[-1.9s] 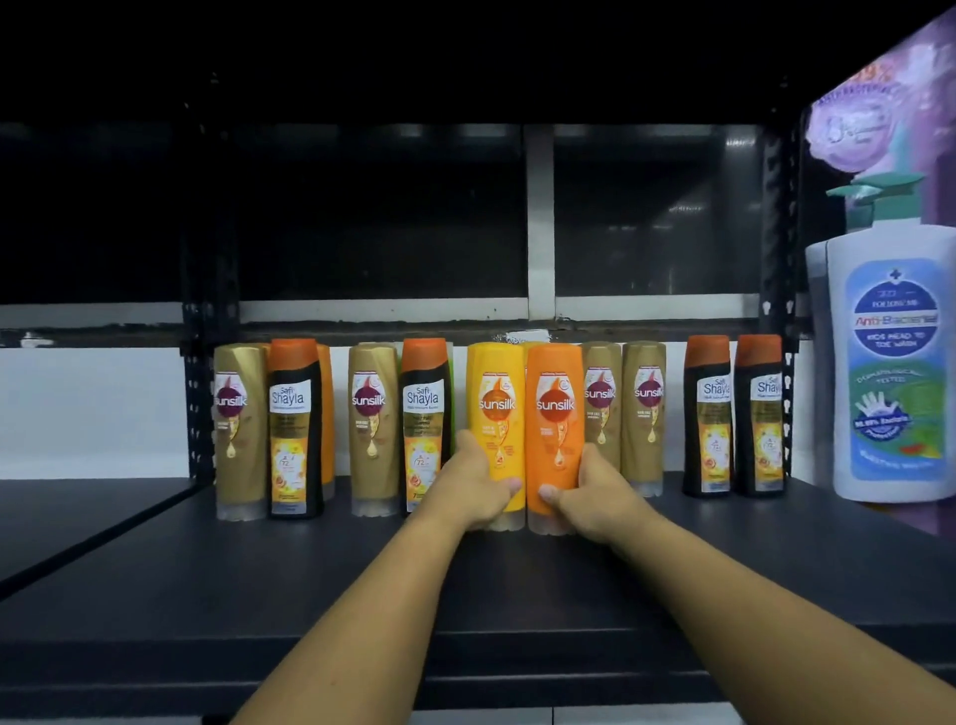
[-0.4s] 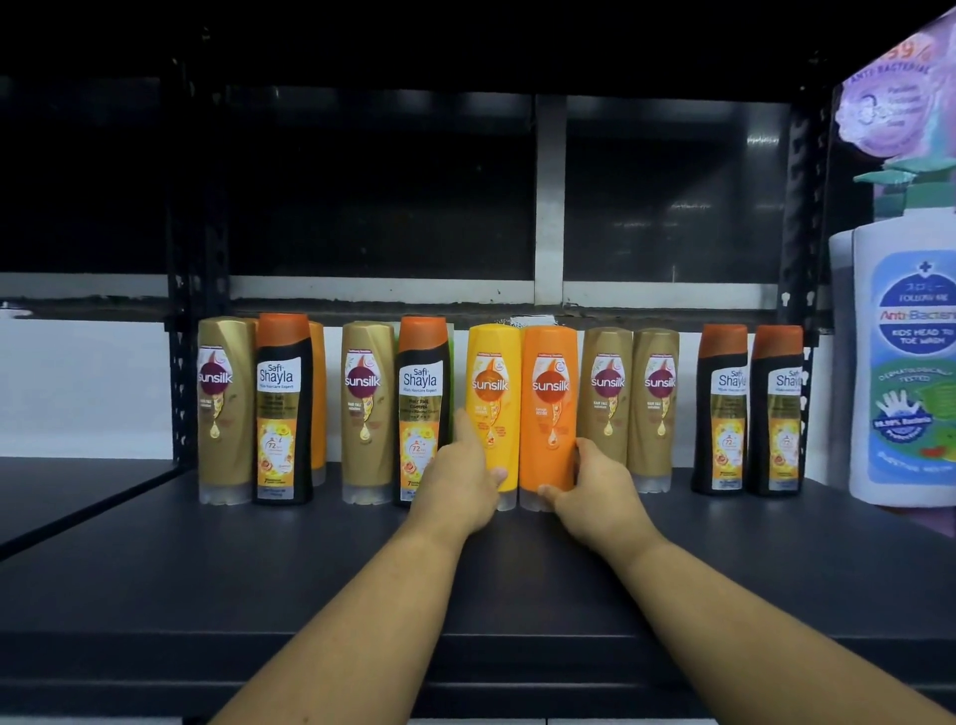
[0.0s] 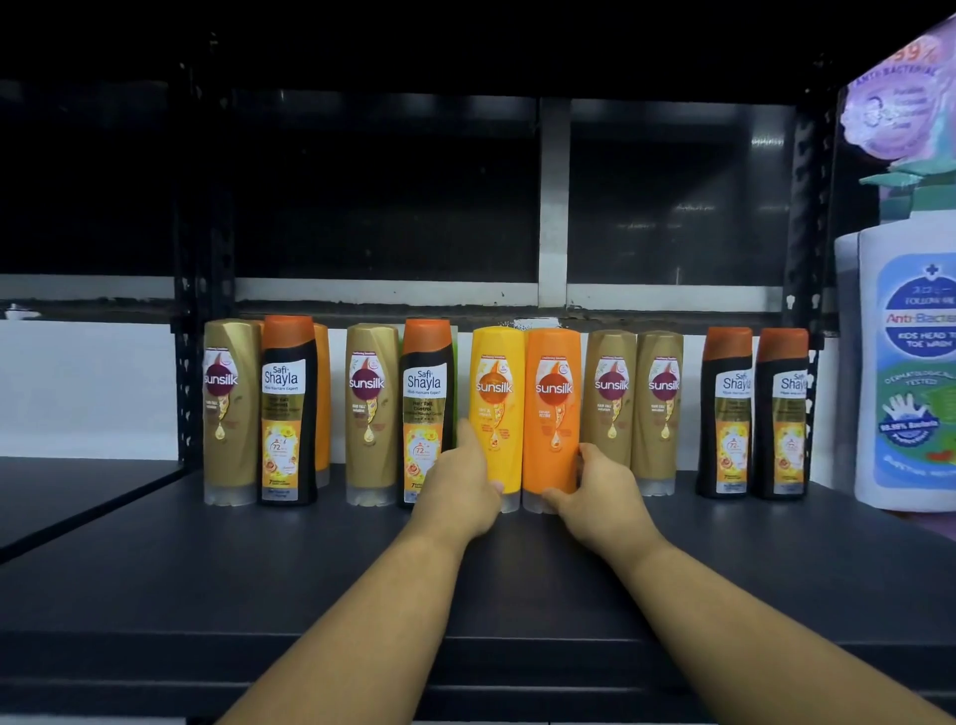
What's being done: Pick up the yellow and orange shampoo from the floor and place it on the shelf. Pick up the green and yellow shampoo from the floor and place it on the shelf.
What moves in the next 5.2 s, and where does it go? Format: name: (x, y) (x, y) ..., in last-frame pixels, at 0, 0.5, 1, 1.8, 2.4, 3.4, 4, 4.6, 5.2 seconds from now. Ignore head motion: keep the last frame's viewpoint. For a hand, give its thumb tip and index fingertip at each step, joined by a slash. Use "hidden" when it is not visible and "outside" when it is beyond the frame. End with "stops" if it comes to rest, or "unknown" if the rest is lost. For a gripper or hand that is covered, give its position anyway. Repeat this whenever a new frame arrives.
left hand: (498, 481)/(471, 425) (497, 461)/(475, 460) (517, 502)/(490, 518) outside/(640, 710) outside outside outside outside outside
right hand: (546, 486)/(567, 451) (547, 487)/(564, 463) (557, 504)/(582, 524) outside outside outside outside outside outside

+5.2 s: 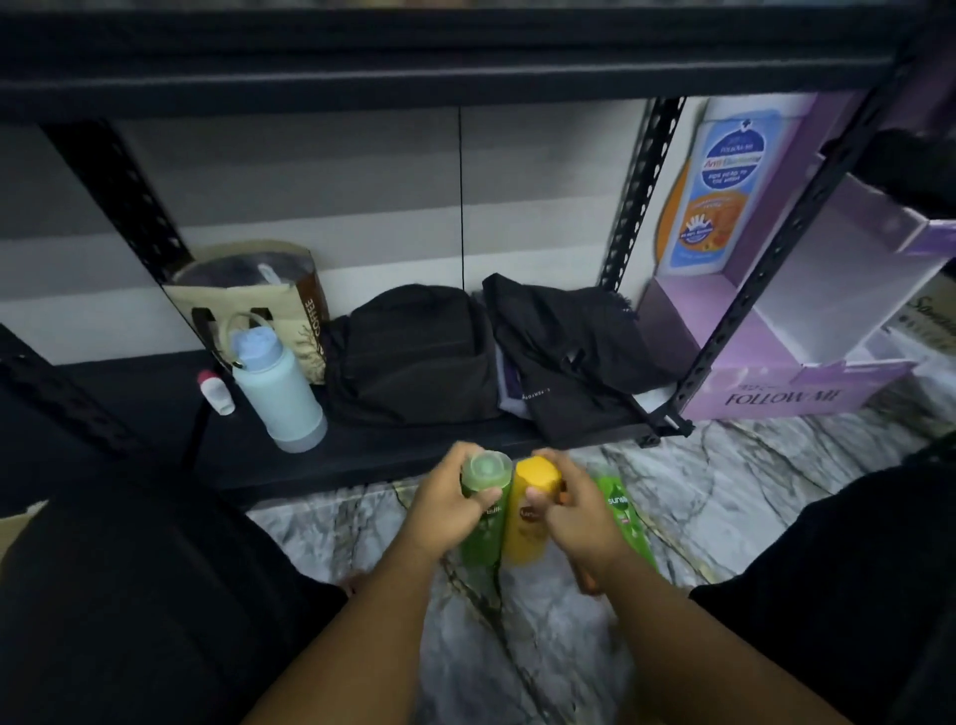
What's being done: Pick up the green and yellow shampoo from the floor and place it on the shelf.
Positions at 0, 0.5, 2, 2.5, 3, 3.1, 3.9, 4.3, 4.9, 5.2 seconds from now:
green Sunsilk bottle: (484, 511) (480, 231) outside outside outside outside outside outside stops
yellow Sunsilk bottle: (529, 510) (573, 236) outside outside outside outside outside outside stops
left hand: (496, 492)/(488, 463) (501, 63)/(486, 43) outside outside outside outside outside outside outside (741, 63)/(744, 23)
right hand: (528, 493)/(533, 455) (607, 75)/(608, 63) outside outside outside outside outside outside outside (784, 51)/(762, 2)

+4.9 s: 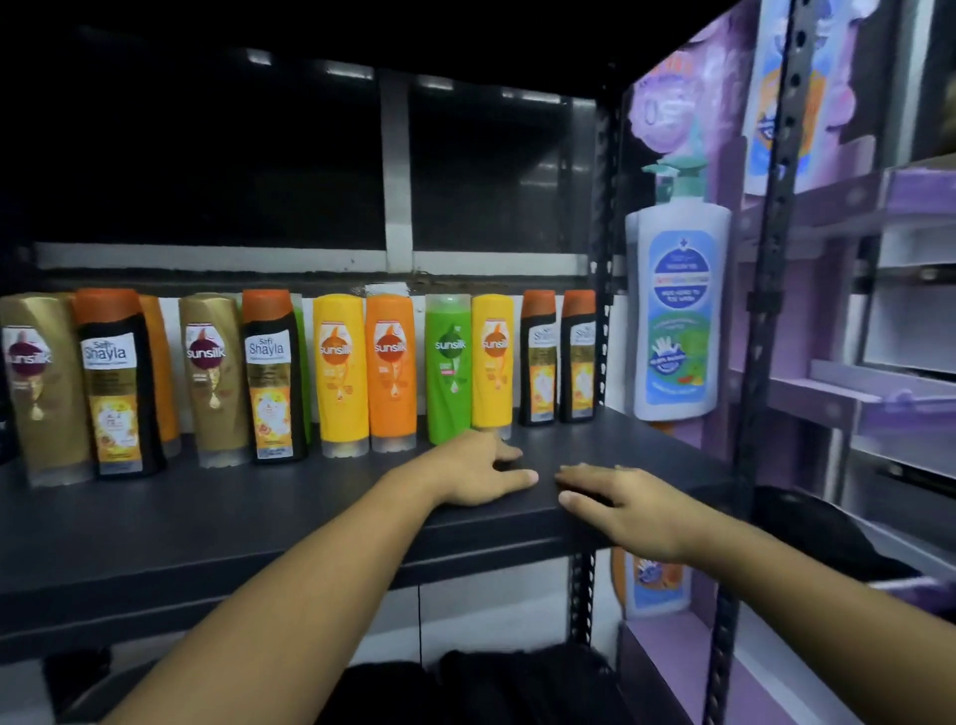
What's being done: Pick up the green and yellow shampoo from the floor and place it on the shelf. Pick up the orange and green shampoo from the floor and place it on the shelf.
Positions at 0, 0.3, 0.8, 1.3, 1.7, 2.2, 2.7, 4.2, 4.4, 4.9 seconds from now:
orange Sunsilk bottle: hidden hidden outside outside outside outside outside outside outside (438, 370)
green Sunsilk bottle: hidden hidden outside outside outside outside outside outside outside (532, 358)
left hand: (538, 476)/(519, 454) (608, 592)/(606, 539) outside outside outside outside outside outside outside/(481, 678) (442, 241)/(435, 251)
right hand: (564, 493)/(554, 466) (636, 584)/(613, 528) outside outside outside outside outside outside outside/(585, 680) (530, 250)/(537, 238)

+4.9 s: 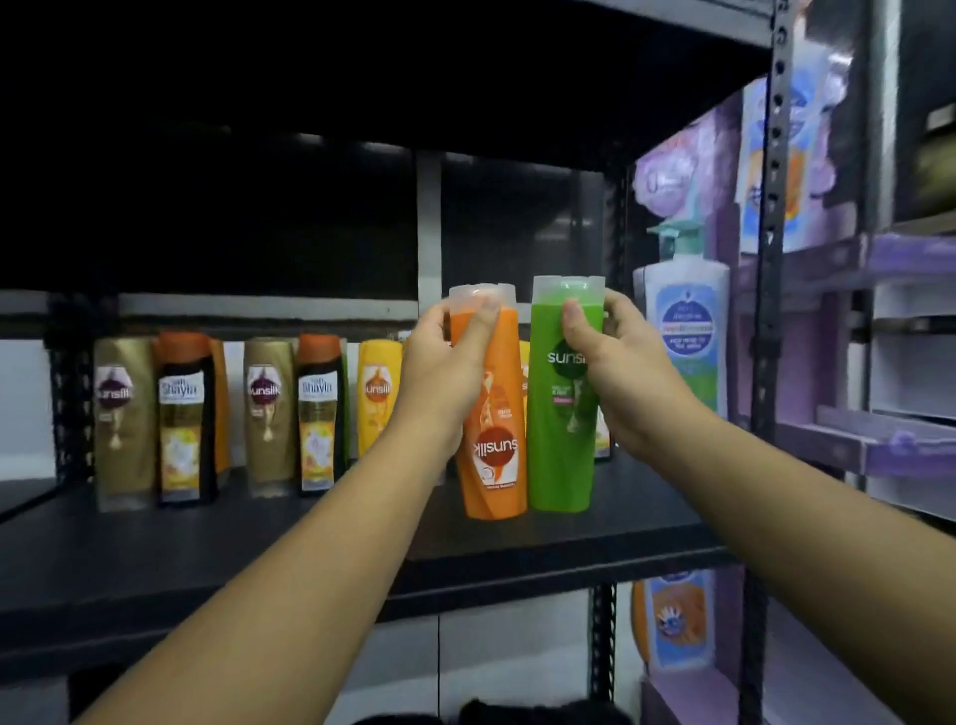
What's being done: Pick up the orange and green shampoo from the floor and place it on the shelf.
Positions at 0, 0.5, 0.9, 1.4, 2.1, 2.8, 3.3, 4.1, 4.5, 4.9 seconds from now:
orange Sunsilk bottle: (488, 402) (484, 434) (504, 431) (556, 423) (521, 448) (538, 405) (576, 425) (577, 412) (572, 406) (568, 404)
green Sunsilk bottle: (565, 393) (542, 437) (559, 434) (611, 422) (613, 421) (613, 422) (618, 421) (620, 412) (611, 407) (604, 406)
left hand: (492, 297)/(482, 304) (498, 350)/(476, 341) (528, 447)/(499, 403) (571, 463)/(542, 409) (520, 463)/(499, 420) (548, 381)/(491, 324) (590, 387)/(560, 359) (590, 453)/(559, 422) (580, 447)/(550, 415) (576, 443)/(538, 406)
right hand: (563, 304)/(567, 294) (536, 364)/(542, 346) (543, 466)/(557, 413) (597, 471)/(612, 433) (600, 473)/(615, 442) (600, 469)/(614, 440) (599, 463)/(613, 437) (615, 447)/(630, 433) (610, 449)/(618, 430) (611, 451)/(618, 450)

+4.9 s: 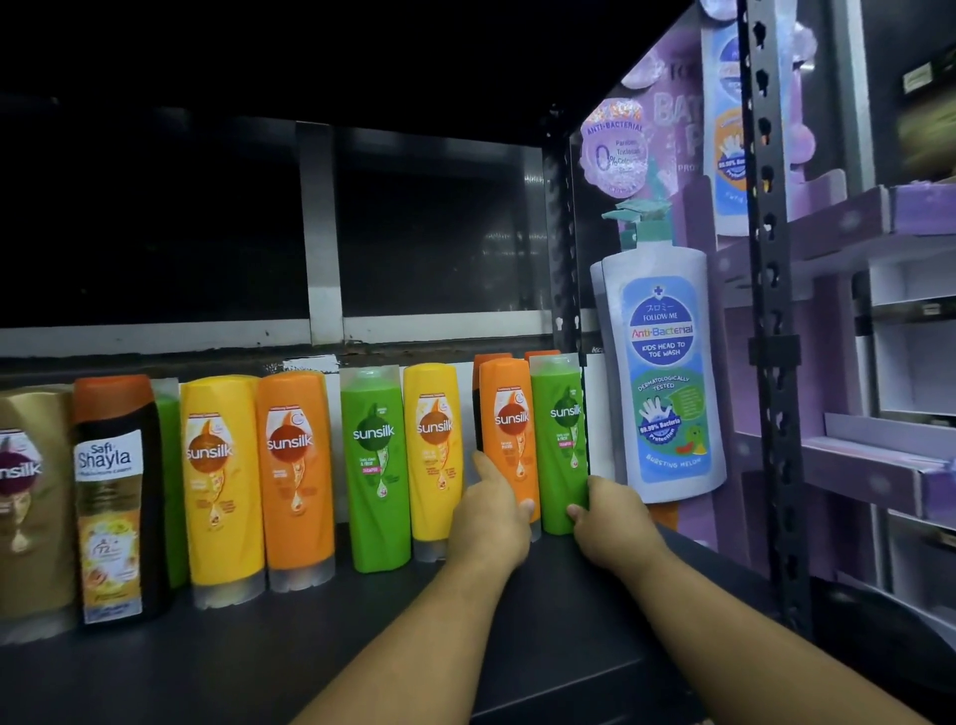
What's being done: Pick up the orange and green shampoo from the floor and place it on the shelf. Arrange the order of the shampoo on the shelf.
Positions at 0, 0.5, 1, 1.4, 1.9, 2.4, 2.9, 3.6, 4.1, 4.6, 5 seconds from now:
left hand: (523, 499)/(471, 450) (477, 604)/(462, 570) outside outside outside outside/(27, 593) outside unknown
right hand: (574, 506)/(583, 503) (516, 587)/(541, 595) outside outside/(242, 718) outside (14, 438)/(165, 600) outside/(184, 162) unknown

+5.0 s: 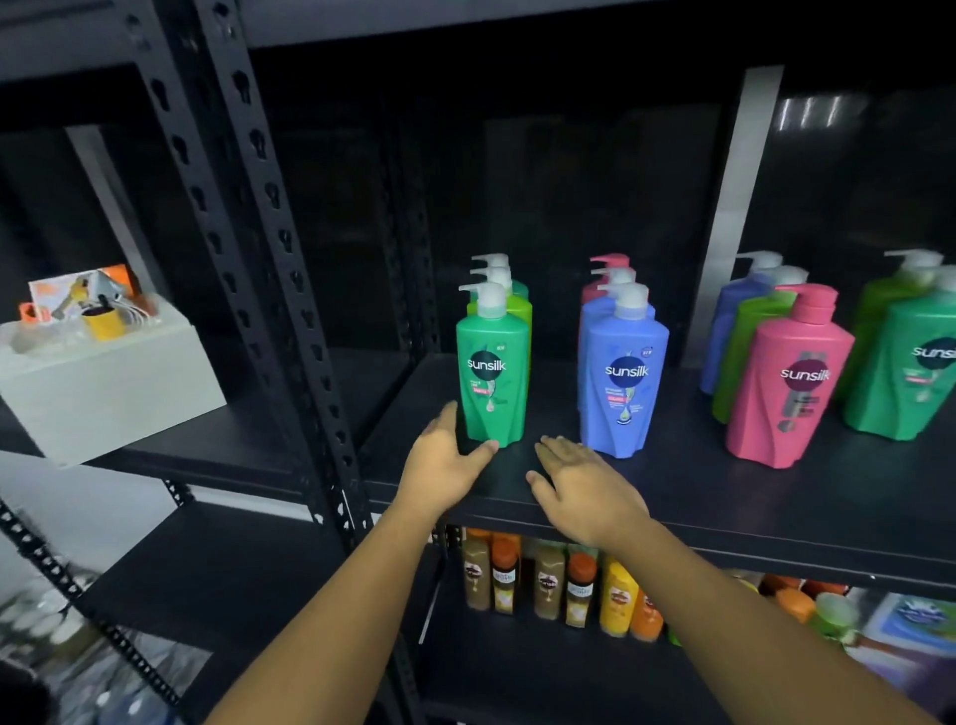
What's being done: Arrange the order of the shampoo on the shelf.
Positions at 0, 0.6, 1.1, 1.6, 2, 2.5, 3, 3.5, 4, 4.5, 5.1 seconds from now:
teal-green Sunsilk pump bottle: (491, 371) (531, 381) (529, 379) (529, 379) (530, 379) (529, 380) (508, 356) (499, 348) stops
lime-green Sunsilk pump bottle: (521, 332) (521, 332) (521, 332) (492, 339) (472, 360) (445, 373) (445, 370) (448, 371) (447, 370) (451, 371) (470, 379)
left hand: (494, 442)/(459, 401) (518, 423)/(507, 384) (482, 401)/(475, 388) (520, 385)/(487, 349) (496, 399)/(459, 361) (464, 419)/(420, 372) (461, 415)/(419, 367) (455, 416)/(423, 367) (454, 417)/(422, 366) (455, 414)/(426, 367) (467, 430)/(454, 386)
right hand: (532, 470)/(539, 437) (510, 445)/(542, 383) (512, 446)/(544, 389) (516, 443)/(544, 387) (516, 444)/(543, 388) (521, 450)/(545, 395) (503, 419)/(526, 381) (490, 411)/(513, 386) (490, 403)/(513, 396) (491, 405)/(520, 399) (549, 477)/(558, 442)

